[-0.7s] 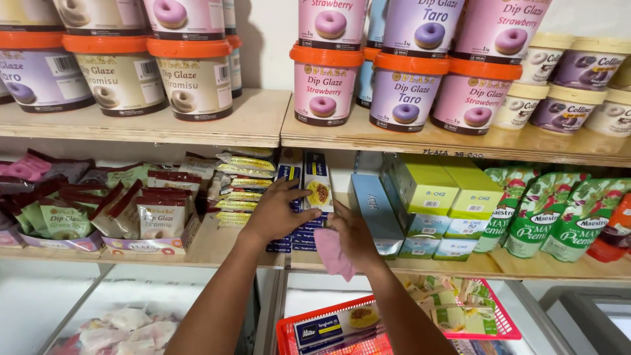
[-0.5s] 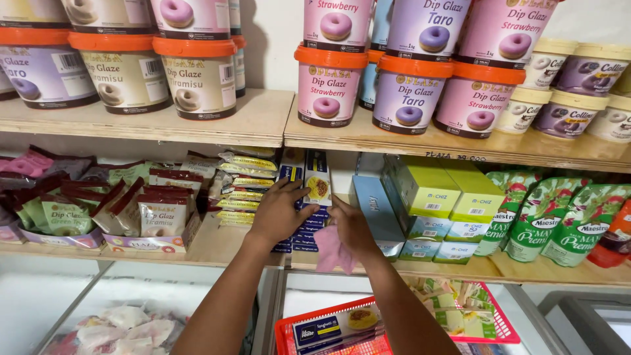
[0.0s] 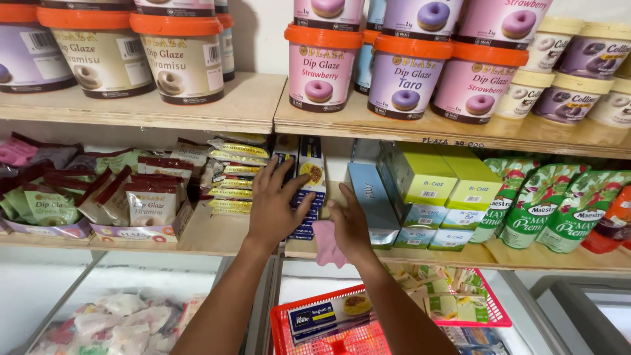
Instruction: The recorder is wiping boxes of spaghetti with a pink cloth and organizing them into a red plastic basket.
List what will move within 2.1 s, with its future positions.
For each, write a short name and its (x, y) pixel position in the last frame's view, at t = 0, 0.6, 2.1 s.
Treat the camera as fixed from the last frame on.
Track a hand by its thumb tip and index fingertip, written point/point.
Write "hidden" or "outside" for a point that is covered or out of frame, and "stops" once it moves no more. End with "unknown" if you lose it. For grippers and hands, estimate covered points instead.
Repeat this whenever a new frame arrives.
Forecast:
pink cloth: (327, 244) (346, 328) (378, 338)
blue and white spaghetti box: (332, 312) (334, 314) outside
left hand: (311, 195)/(306, 177) (327, 306)/(326, 291) outside
right hand: (331, 202)/(341, 186) (353, 300)/(350, 294) (379, 335)/(386, 330)

